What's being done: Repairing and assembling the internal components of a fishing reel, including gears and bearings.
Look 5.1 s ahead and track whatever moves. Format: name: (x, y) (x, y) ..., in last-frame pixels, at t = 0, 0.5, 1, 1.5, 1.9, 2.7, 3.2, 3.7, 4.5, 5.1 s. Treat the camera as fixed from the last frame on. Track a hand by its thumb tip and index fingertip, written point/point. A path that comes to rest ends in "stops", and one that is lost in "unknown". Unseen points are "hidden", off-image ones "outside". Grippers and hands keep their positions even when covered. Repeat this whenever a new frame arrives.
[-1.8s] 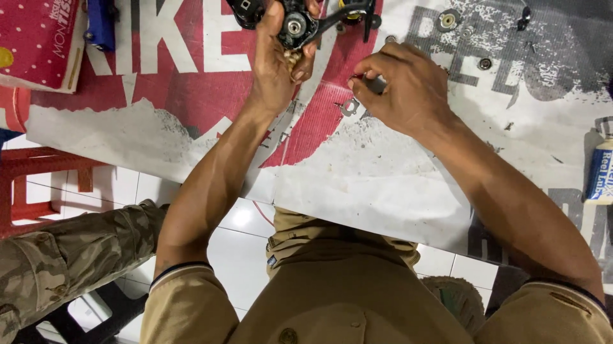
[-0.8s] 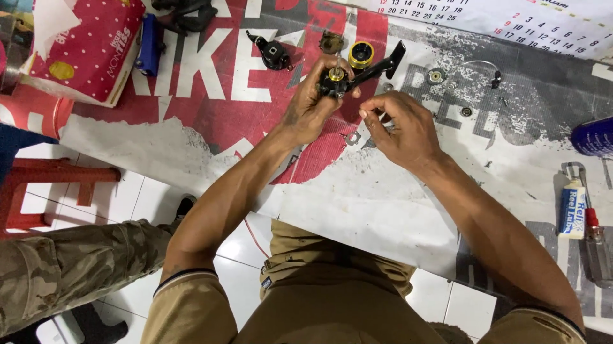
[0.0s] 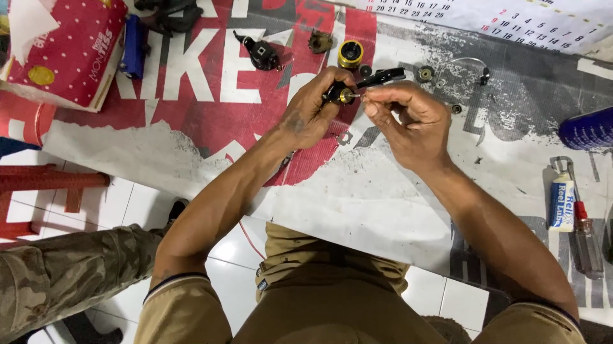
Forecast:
black fishing reel body: (342, 94) (344, 94) (343, 96) (343, 99) (341, 100) (343, 101) (340, 104) (338, 101) (322, 77) (309, 65)
crumpled stained tissue wad: hidden hidden hidden hidden hidden hidden hidden hidden (340, 107) (395, 89)
tiny metal washer: (364, 97) (366, 95) (358, 99) (354, 103) (351, 104) (352, 105) (346, 110) (344, 104) hidden hidden
left hand: (336, 101)/(354, 84) (334, 103)/(353, 86) (335, 103)/(355, 88) (336, 106)/(355, 90) (330, 108)/(353, 92) (332, 108)/(355, 91) (342, 106)/(355, 95) (337, 114)/(350, 93) (333, 91)/(342, 81) (321, 81)/(321, 50)
right hand: (366, 103)/(371, 88) (368, 98)/(371, 90) (363, 102)/(363, 92) (357, 104)/(356, 93) (355, 111)/(356, 100) (353, 112)/(361, 103) (351, 117)/(349, 99) (350, 117)/(354, 101) (346, 113)/(349, 107) (405, 70)/(387, 61)

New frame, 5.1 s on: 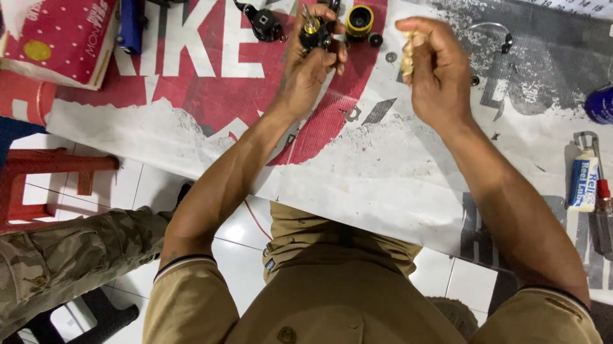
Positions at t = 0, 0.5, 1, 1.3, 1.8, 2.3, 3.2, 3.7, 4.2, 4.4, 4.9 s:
black fishing reel body: (314, 33) (315, 41) (312, 45) (305, 44) (279, 47) (293, 47) (315, 52) (324, 51) (340, 65) (337, 70) (343, 75)
crumpled stained tissue wad: (408, 55) (393, 55) (378, 67) (357, 84) hidden hidden (271, 101) stops
left hand: (328, 52)/(328, 15) (301, 36)/(325, 27) (297, 32)/(323, 32) (292, 35)/(315, 34) (269, 49)/(288, 28) (283, 56)/(306, 34) (306, 60)/(320, 40) (329, 67)/(338, 51) (331, 86)/(341, 67) (334, 88)/(339, 69) (338, 89)/(338, 67)
right hand: (420, 36)/(399, 27) (389, 57)/(383, 37) (376, 66)/(366, 58) (349, 96)/(346, 79) (303, 105)/(301, 98) (321, 53)/(318, 30) (330, 56)/(335, 50) (338, 61)/(322, 36) (476, 53)/(379, 39) (370, 61)/(372, 68) (364, 78)/(378, 84)

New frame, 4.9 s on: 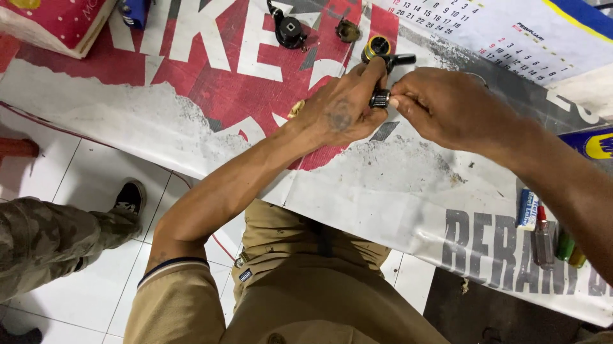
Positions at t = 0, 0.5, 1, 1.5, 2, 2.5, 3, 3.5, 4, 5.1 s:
black fishing reel body: (379, 97) (383, 97) (384, 98) (380, 99) (397, 85) (402, 74) (387, 79) stops
left hand: (376, 108)/(380, 89) (386, 118)/(391, 79) (393, 126)/(392, 86) (384, 119)/(392, 86) (396, 96)/(387, 76) (397, 84)/(389, 67) (382, 86)/(376, 69) (384, 85)/(376, 75) (386, 85)/(375, 77) (390, 86)/(388, 72)
right hand: (398, 103)/(406, 109) (427, 93)/(419, 90) (411, 100)/(412, 114) (405, 112)/(402, 122) (415, 101)/(414, 105) (424, 91)/(416, 98) (404, 94)/(394, 97) (401, 98)/(400, 103) (419, 94)/(418, 94) (403, 97)/(396, 107)

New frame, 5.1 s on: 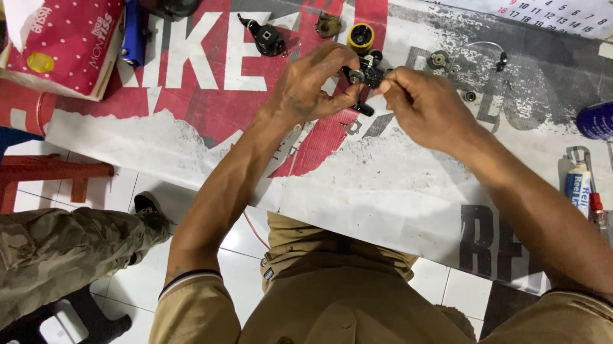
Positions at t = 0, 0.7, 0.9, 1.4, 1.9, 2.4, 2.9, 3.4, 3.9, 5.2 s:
black fishing reel body: (365, 74) (365, 71) (360, 68) (352, 68) (356, 74) (340, 57) (342, 52) (329, 64) (331, 67) (309, 74)
left hand: (359, 80)/(354, 66) (360, 87)/(347, 63) (359, 87)/(339, 39) (359, 86)/(325, 51) (358, 88)/(351, 52) (351, 72)/(340, 38) (317, 54)/(344, 23) (318, 56)/(338, 51) (323, 63)/(338, 61) (297, 62)/(320, 72)
right hand: (386, 87)/(382, 98) (389, 81)/(383, 93) (389, 80)/(382, 96) (393, 77)/(384, 69) (383, 80)/(386, 79) (366, 53)/(371, 50) (359, 34)/(359, 29) (341, 68)/(334, 48) (346, 68)/(345, 58) (359, 130)/(364, 123)

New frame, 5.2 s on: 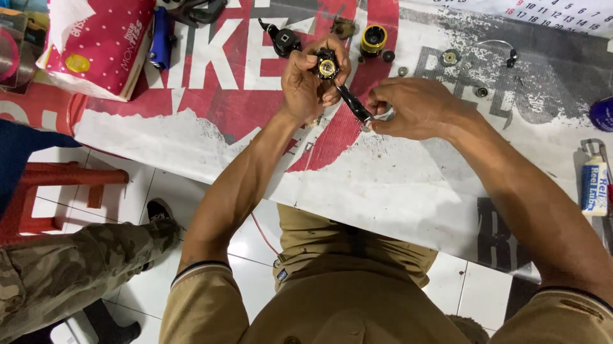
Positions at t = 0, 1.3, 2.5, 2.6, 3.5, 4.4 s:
silver toothed ratchet plate: (368, 124) hidden (337, 65) (335, 64) (337, 70) (340, 78)
left hand: (317, 55)/(338, 66) (315, 50)/(340, 64) (325, 57)/(345, 54) (325, 57)/(345, 53) (329, 71)/(343, 61) (329, 79)/(347, 71)

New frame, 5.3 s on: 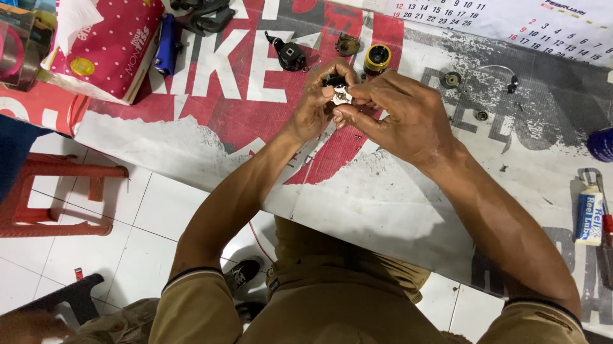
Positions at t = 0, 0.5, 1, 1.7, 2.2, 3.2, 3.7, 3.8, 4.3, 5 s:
right hand: (340, 112)/(351, 88) (347, 109)/(346, 84) (343, 112)/(351, 94) (347, 103)/(349, 78) (349, 95)/(350, 63) (347, 100)/(351, 71) (343, 99)/(353, 70) (347, 96)/(357, 70) (344, 94)/(350, 59) (354, 89)/(359, 76)

